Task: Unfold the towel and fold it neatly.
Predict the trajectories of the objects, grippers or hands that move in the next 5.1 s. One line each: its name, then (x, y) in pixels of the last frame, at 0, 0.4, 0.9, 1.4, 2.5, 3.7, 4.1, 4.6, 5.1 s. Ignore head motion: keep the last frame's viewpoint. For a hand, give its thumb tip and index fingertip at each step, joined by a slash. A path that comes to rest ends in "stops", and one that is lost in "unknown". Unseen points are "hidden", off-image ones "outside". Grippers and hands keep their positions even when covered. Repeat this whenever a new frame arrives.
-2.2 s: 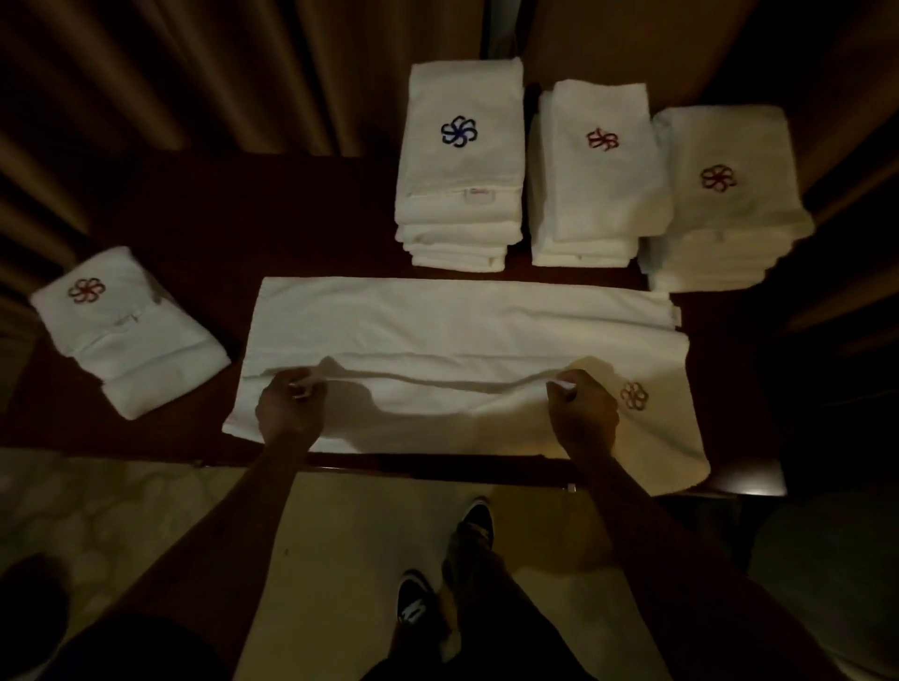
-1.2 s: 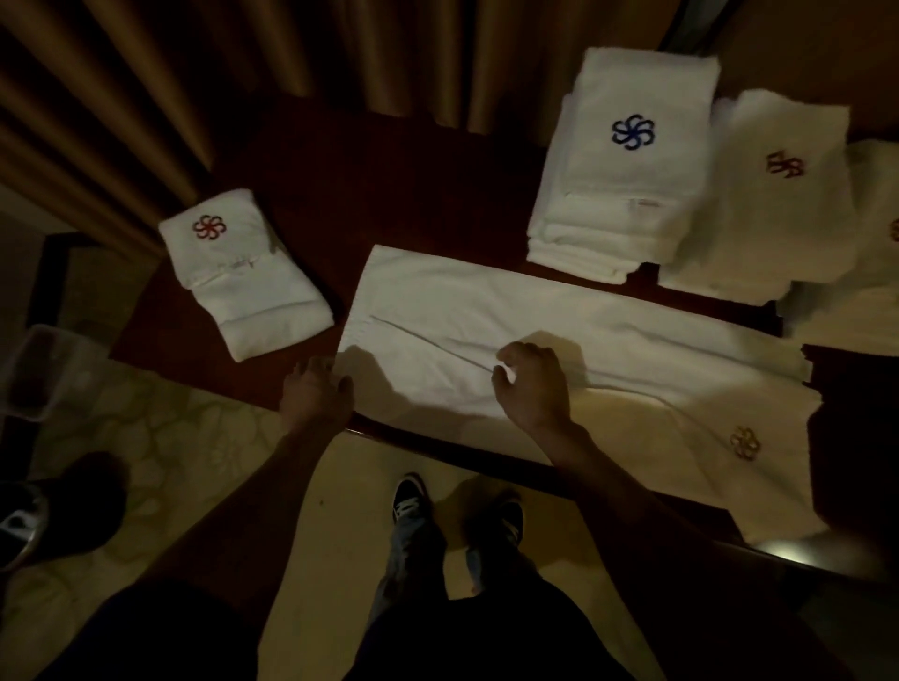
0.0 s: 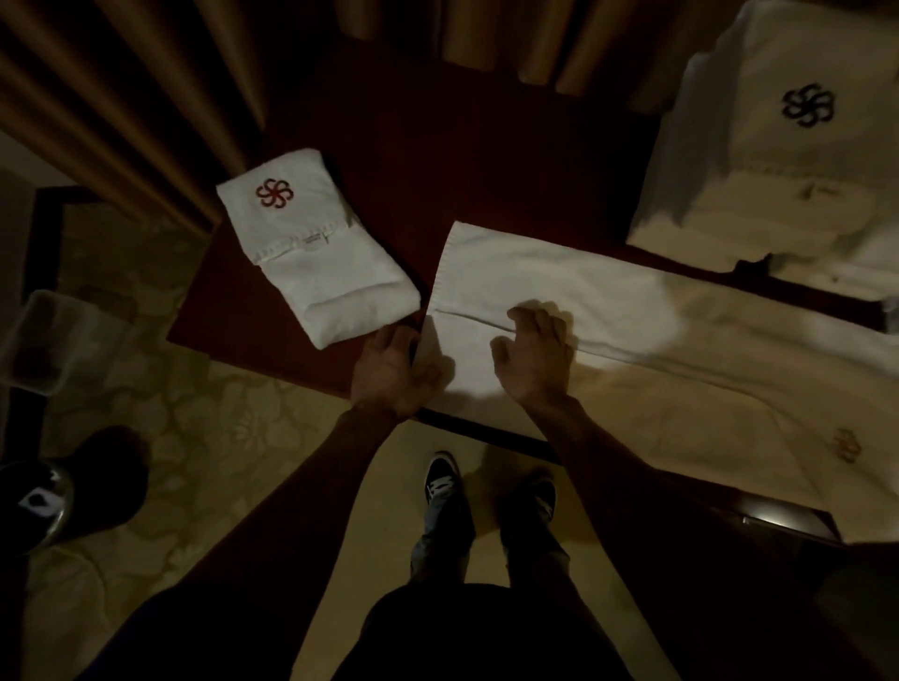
white towel with red flower: (646, 372) (678, 379) (678, 379) (707, 382) (700, 380) (676, 369) (724, 401) (691, 401) (686, 435)
left hand: (441, 367)/(416, 350) (530, 352)/(502, 305) (760, 434)/(762, 384) (784, 459)/(803, 441) (819, 436)/(814, 415) (792, 333)/(794, 311) (797, 335)/(794, 323) (807, 393)/(813, 383) (772, 482)/(767, 472)
right hand: (499, 342)/(512, 314) (567, 339)/(600, 311) (802, 481)/(852, 464) outside (878, 483)/(878, 458) outside outside outside outside

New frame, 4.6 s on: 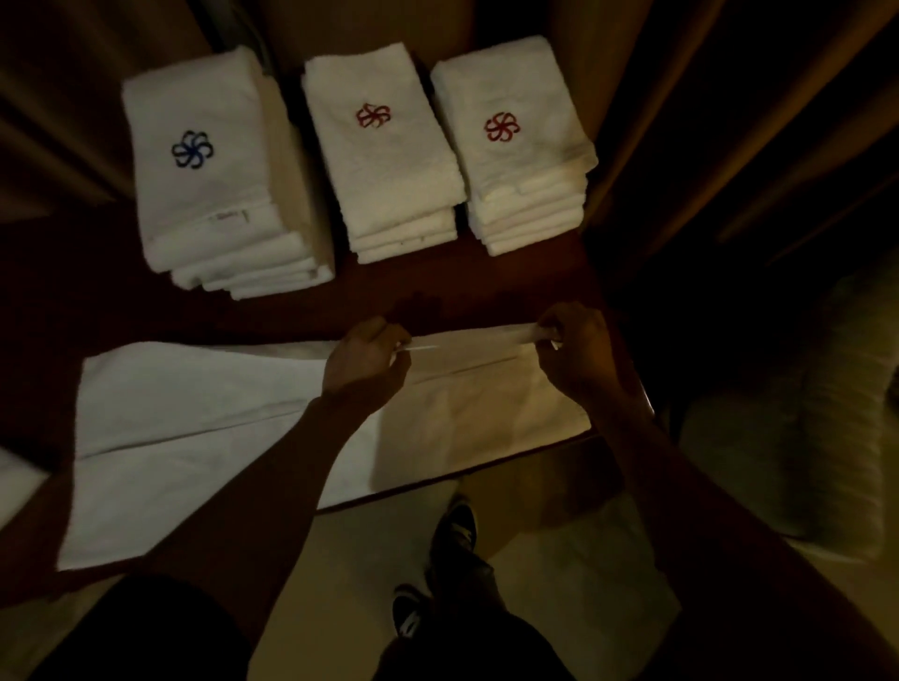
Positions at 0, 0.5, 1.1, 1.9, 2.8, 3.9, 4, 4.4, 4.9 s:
white towel with red flower: (288, 428) (321, 452) (325, 446) (319, 400) (301, 400) (279, 407) (277, 412) (296, 428) (304, 421)
left hand: (402, 356)/(403, 345) (417, 447)/(417, 438) (427, 461)/(422, 442) (431, 389)/(414, 358) (94, 441)/(106, 406) (51, 428)/(58, 422) (38, 443)/(53, 435) (44, 521)/(63, 510) (103, 509)/(102, 484)
right hand: (542, 342)/(540, 331) (565, 422)/(556, 407) (546, 446)/(549, 424) (492, 381)/(515, 351) (228, 412)/(232, 394) (205, 393)/(205, 387) (196, 402)/(202, 395) (216, 456)/(218, 448) (234, 487)/(249, 454)

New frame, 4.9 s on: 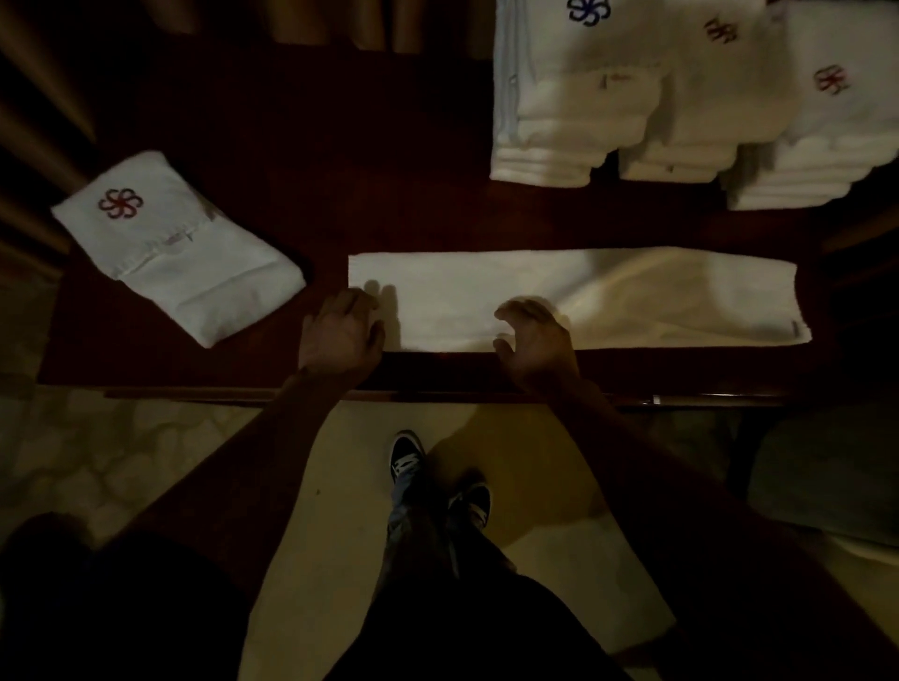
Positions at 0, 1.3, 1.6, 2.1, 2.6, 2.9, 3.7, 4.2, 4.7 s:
white towel with red flower: (579, 299) (587, 301) (604, 298) (605, 308) (596, 306) (596, 306) (596, 306) (580, 307) (626, 298)
left hand: (378, 324)/(369, 305) (708, 325)/(698, 324) (737, 321)/(725, 320) (750, 342)/(735, 335) (751, 347)/(728, 323) (716, 316)/(692, 289) (366, 297)/(346, 279) (374, 282)/(362, 275) (428, 223)/(423, 210)
right hand: (500, 339)/(505, 317) (781, 344)/(773, 334) (811, 327)/(806, 323) (817, 356)/(809, 342) (792, 352)/(799, 320) (763, 316)/(773, 276) (414, 343)/(412, 322) (385, 335)/(391, 345) (440, 301)/(447, 296)

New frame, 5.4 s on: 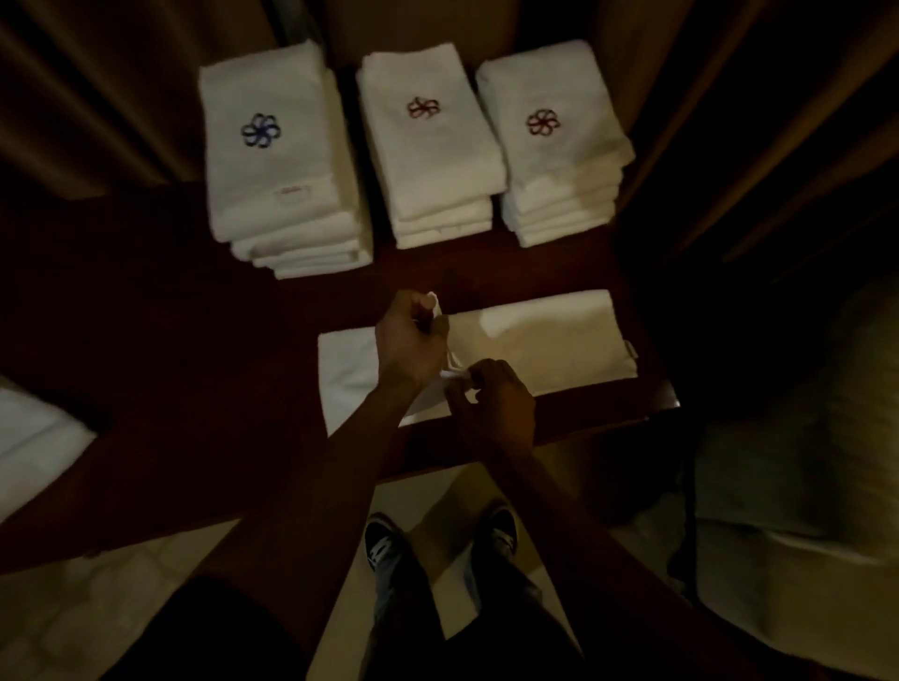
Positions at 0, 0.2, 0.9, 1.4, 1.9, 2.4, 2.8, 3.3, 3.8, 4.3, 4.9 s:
white towel with red flower: (485, 351) (492, 353) (477, 347) (481, 337) (465, 365) (397, 372) (379, 391) (381, 399) (379, 402) (390, 390) (447, 219)
left hand: (440, 319)/(432, 310) (465, 326)/(455, 321) (585, 319)/(578, 296) (598, 300)/(603, 277) (516, 278)/(523, 273) (334, 345)/(350, 334) (312, 394)/(324, 378) (351, 384)/(339, 357) (353, 393)/(336, 364) (362, 382)/(374, 337) (424, 231)/(415, 156)
right hand: (454, 381)/(465, 383) (476, 384)/(487, 387) (622, 356)/(645, 355) (629, 360)/(638, 362) (552, 336)/(567, 331) (370, 419)/(376, 404) (345, 456)/(352, 433) (390, 419)/(423, 405) (391, 421)/(425, 391) (417, 396)/(443, 361) (490, 229)/(524, 171)

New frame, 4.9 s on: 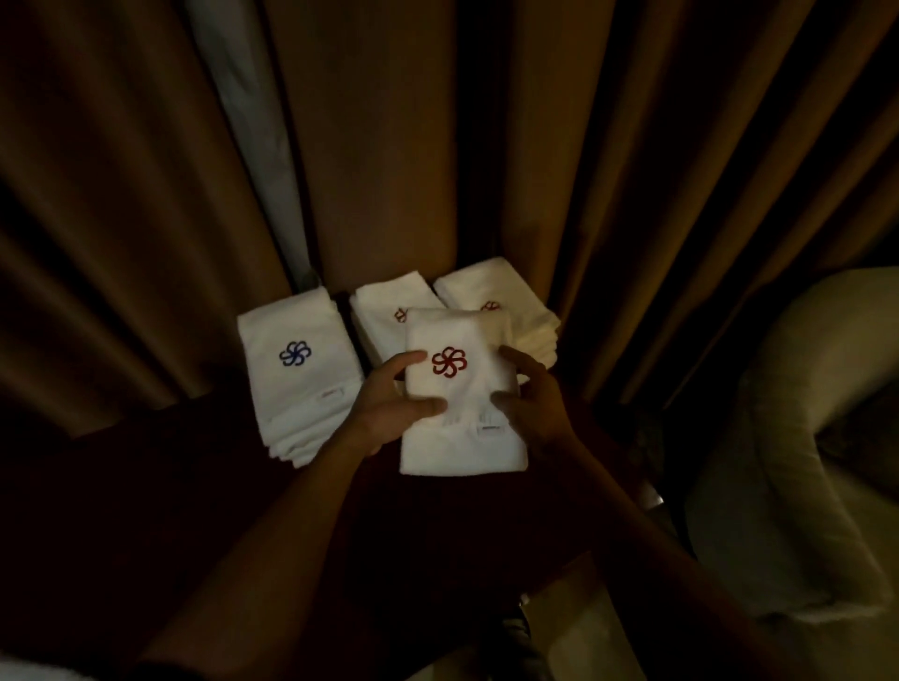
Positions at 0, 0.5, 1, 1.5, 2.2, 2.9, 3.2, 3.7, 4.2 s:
white towel with red flower: (461, 393) (419, 311) (412, 318) stops
white towel with red flower: outside outside outside outside outside outside outside outside (174, 625)
left hand: (449, 405)/(429, 356) (420, 314)/(385, 291) (409, 313)/(373, 295) (412, 304)/(374, 293) (396, 295)/(368, 278) (289, 319)/(245, 291) (83, 488)/(12, 463) outside (142, 646)/(133, 641)
right hand: (492, 394)/(504, 353) (448, 305)/(436, 274) (434, 308)/(425, 280) (418, 301)/(420, 284) (407, 297)/(409, 269) (308, 312)/(309, 264) (103, 482)/(100, 410) outside (189, 648)/(192, 597)

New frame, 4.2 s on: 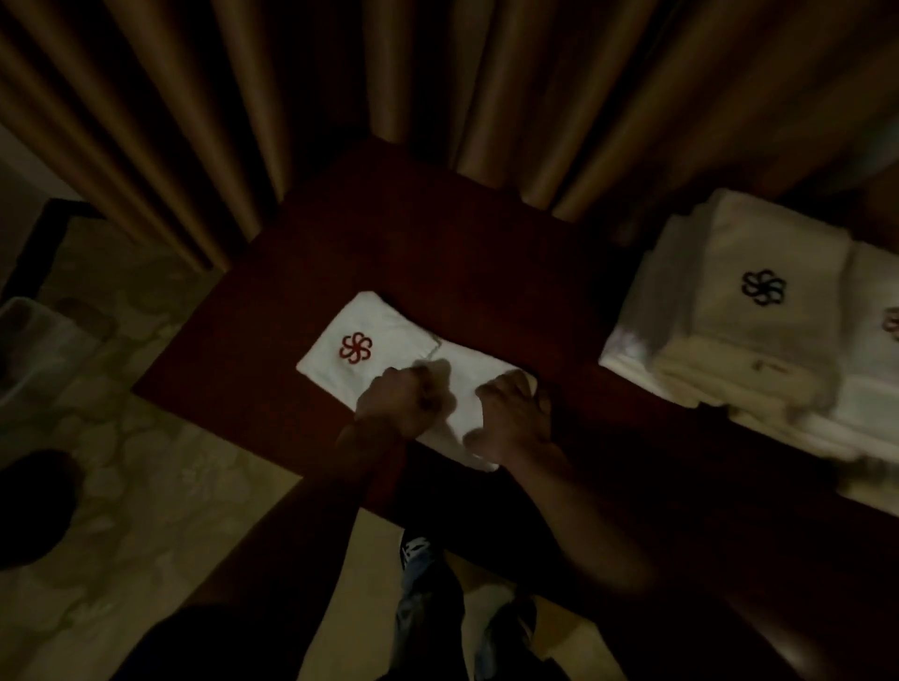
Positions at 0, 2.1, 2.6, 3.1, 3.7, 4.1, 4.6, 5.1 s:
white towel with red flower: (421, 376) (576, 458) (596, 474) (604, 487) (644, 508) (705, 489) (786, 469) (858, 536)
right hand: (465, 435)/(478, 394) (766, 544)/(769, 516) (761, 613)/(779, 556) (779, 605)/(773, 578) outside/(898, 578) outside outside outside

